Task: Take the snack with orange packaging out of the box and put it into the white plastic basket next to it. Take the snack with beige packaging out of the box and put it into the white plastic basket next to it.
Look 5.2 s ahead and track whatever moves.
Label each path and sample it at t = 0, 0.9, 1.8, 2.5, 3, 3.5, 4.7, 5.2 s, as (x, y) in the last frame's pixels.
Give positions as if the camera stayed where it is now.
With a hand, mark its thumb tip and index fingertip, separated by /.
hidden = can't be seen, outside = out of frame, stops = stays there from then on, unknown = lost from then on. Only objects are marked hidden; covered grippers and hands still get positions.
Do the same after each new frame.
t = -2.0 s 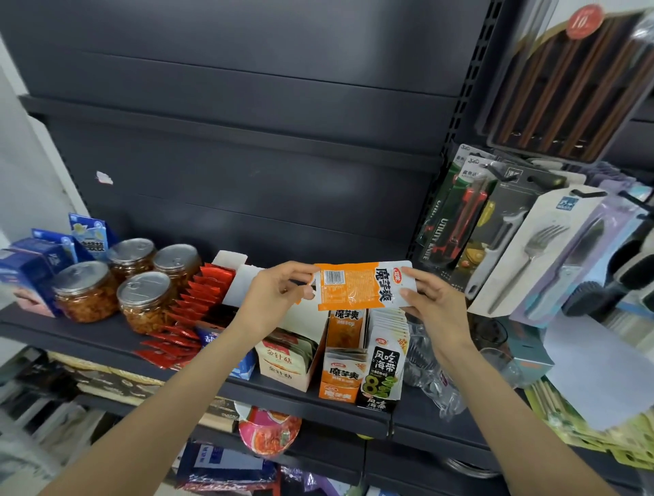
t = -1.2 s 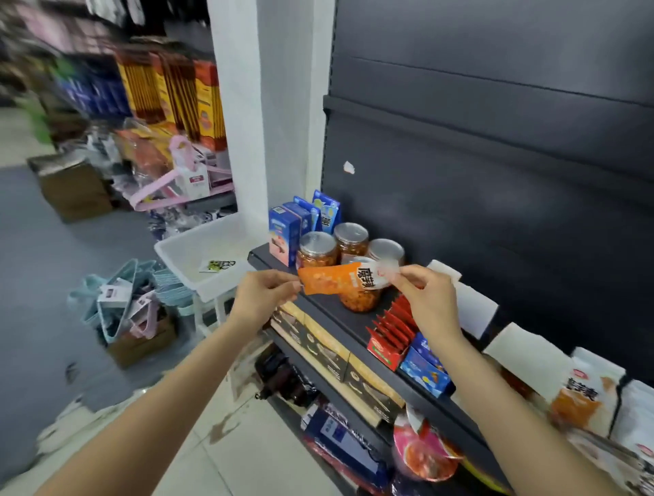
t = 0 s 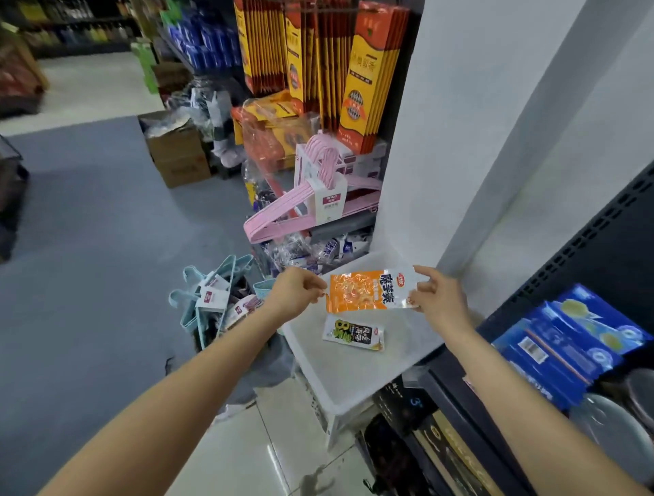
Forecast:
orange snack packet: (372, 289) (351, 314) (346, 328) hidden hidden hidden hidden hidden
left hand: (314, 289)/(322, 287) (330, 311)/(333, 311) (495, 474)/(498, 476) outside unknown
right hand: (413, 294)/(414, 268) (386, 336)/(388, 331) outside unknown

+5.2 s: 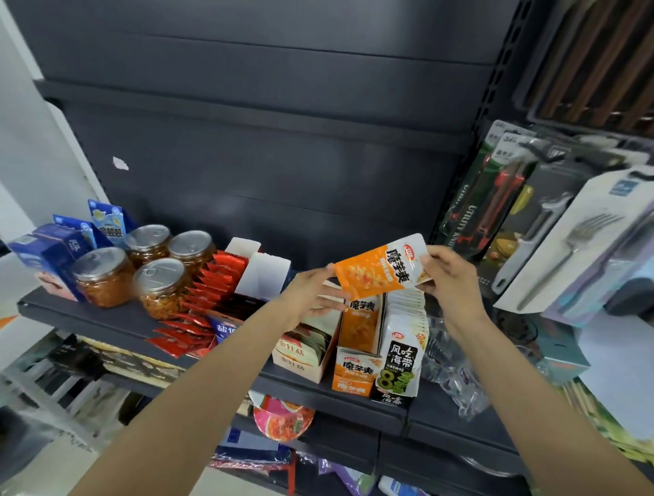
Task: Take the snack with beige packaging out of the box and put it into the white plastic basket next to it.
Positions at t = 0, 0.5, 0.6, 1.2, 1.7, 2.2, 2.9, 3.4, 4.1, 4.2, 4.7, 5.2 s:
orange snack packet: (380, 268) (375, 262) (374, 264) (366, 263) (364, 271) (368, 316) (359, 324) stops
orange snack packet: hidden hidden hidden hidden hidden hidden hidden hidden (361, 344) (363, 336) (352, 304) (352, 301)
left hand: (334, 266)/(344, 277) (327, 267)/(334, 248) (327, 272)/(334, 243) (318, 269)/(321, 237) (321, 274)/(327, 275) (328, 299)/(333, 270) (327, 299)/(332, 272) (322, 326)/(322, 300) (314, 346)/(319, 318) (317, 335)/(325, 304) (295, 290)/(315, 311) (296, 311)/(297, 272)
right hand: (422, 256)/(411, 254) (430, 271)/(415, 255) (421, 272)/(415, 253) (414, 276)/(411, 253) (409, 255)/(404, 257) (382, 280)/(378, 283) (379, 288)/(372, 283) (361, 319)/(358, 315) (363, 336)/(358, 337) (377, 319)/(370, 316) (398, 294)/(385, 292) (407, 322)/(401, 298)

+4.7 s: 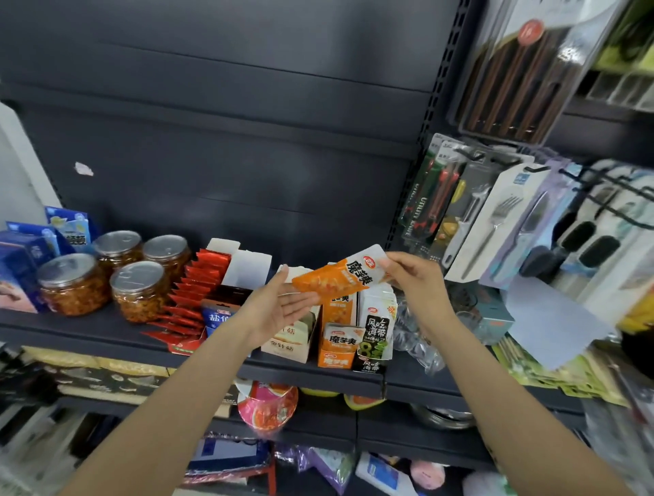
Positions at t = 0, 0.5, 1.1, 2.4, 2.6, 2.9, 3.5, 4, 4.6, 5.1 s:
orange snack packet: (340, 276) (340, 273) (338, 277) (339, 301) (337, 302) stops
orange snack packet: hidden hidden hidden hidden hidden hidden (333, 323) (354, 268) (338, 264) (331, 266)
left hand: (291, 268)/(308, 286) (300, 280)/(299, 248) (295, 287)/(293, 256) (314, 287)/(319, 264) (317, 285)/(321, 262) (309, 304)/(310, 284) (302, 314)/(302, 303) (312, 265)/(320, 277) (300, 277)/(308, 243) (291, 279)/(298, 252)
right hand: (380, 259)/(370, 258) (386, 284)/(380, 265) (391, 280)/(381, 265) (355, 277)/(347, 277) (345, 276)/(342, 264) (349, 295)/(346, 299) (349, 319)/(341, 318) (392, 259)/(384, 253) (395, 285)/(376, 262) (381, 278)/(370, 257)

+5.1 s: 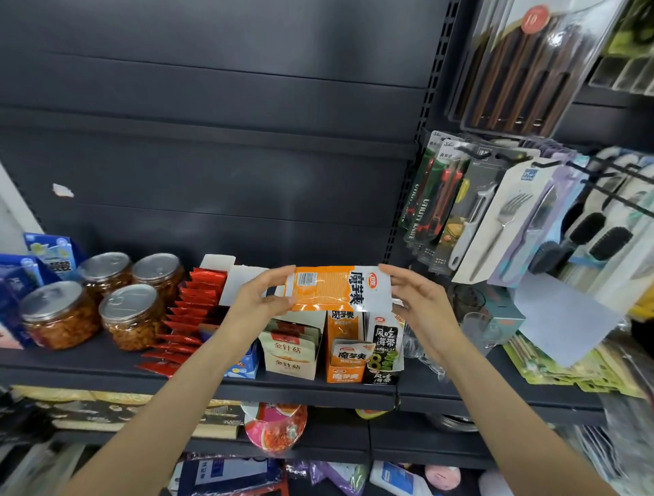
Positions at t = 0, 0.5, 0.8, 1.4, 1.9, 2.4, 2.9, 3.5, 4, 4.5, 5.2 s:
orange snack packet: (340, 288) (349, 284) (359, 283) (347, 309) (344, 310) (341, 320) (341, 320) (341, 320) (341, 320) (341, 320) hidden
orange snack packet: hidden hidden hidden hidden hidden (348, 340) (367, 297) (357, 270) (340, 279) (344, 282) (348, 317)
left hand: (294, 299)/(300, 268) (304, 284)/(313, 285) (316, 291)/(313, 267) (320, 294)/(320, 272) (314, 309)/(312, 287) (311, 326)/(304, 316) (316, 298)/(317, 299) (314, 278)/(313, 251) (296, 291)/(303, 262) (299, 280)/(307, 289) (317, 303)/(319, 275)
right hand: (390, 290)/(377, 269) (384, 279)/(380, 275) (384, 272)/(380, 272) (354, 290)/(351, 291) (354, 293)/(351, 289) (351, 329)/(344, 333) (394, 271)/(388, 272) (411, 277)/(398, 268) (398, 283)/(379, 264) (385, 276)/(380, 276) (347, 290)/(343, 290)

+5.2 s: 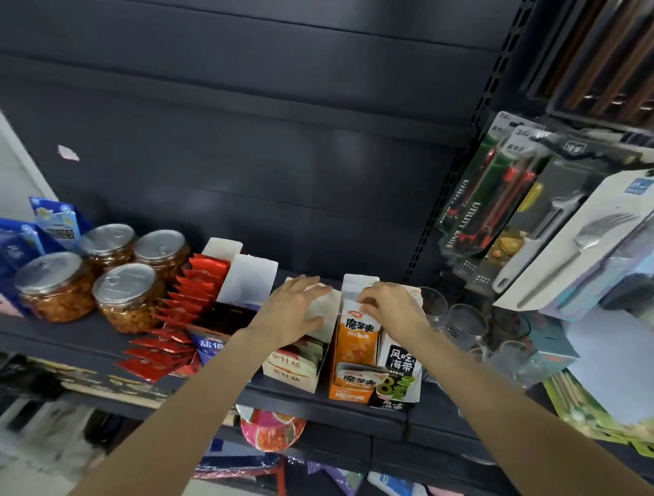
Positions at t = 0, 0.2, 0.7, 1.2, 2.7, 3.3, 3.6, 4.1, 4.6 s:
orange snack packet: hidden hidden hidden (344, 433) (349, 390) (371, 359) (351, 355) (341, 376) (341, 376)
left hand: (324, 313)/(331, 280) (323, 312)/(330, 280) (317, 346)/(311, 323) (316, 350)/(317, 321) (312, 326)/(318, 310) (322, 350)/(323, 313) (318, 351)/(311, 329) (314, 351)/(310, 334) (312, 345)/(314, 323)
right hand: (362, 302)/(357, 299) (365, 304)/(357, 304) (346, 351)/(347, 352) (365, 358)/(363, 362) (424, 311)/(408, 302) (399, 304)/(394, 303) (371, 312)/(364, 314) (363, 330)/(359, 325) (387, 337)/(374, 330)

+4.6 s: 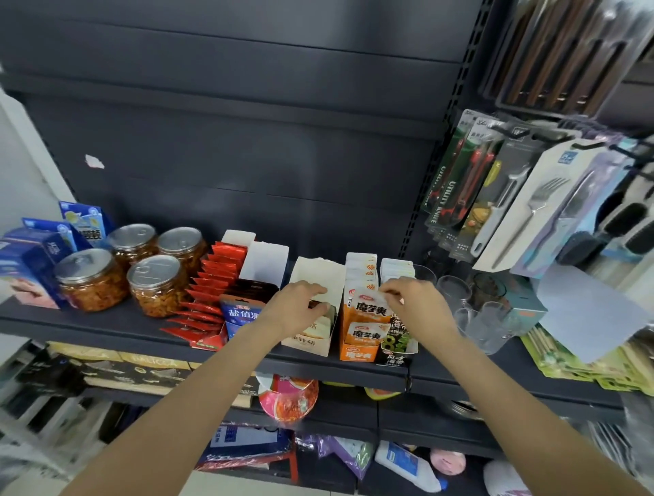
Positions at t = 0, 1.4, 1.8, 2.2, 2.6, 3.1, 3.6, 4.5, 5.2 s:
orange snack packet: (369, 308) (388, 285) (388, 276) (364, 284) (356, 286) (352, 295) stops
orange snack packet: (366, 334) (366, 334) (366, 334) (366, 334) (366, 334) (364, 328) (373, 297) (357, 252) (362, 270)
left hand: (328, 302)/(327, 287) (320, 275)/(323, 255) (331, 286)/(328, 268) (329, 308)/(324, 288) (328, 315)/(325, 294) (327, 312)/(322, 298) (335, 291)/(331, 278) (313, 262)/(314, 228) (322, 278)/(322, 277)
right hand: (389, 288)/(378, 286) (415, 271)/(400, 259) (405, 265)/(401, 268) (376, 281)/(371, 285) (373, 286)/(364, 282) (363, 323)/(360, 312) (395, 263)/(389, 265) (400, 265)/(400, 236) (404, 257)/(397, 253)

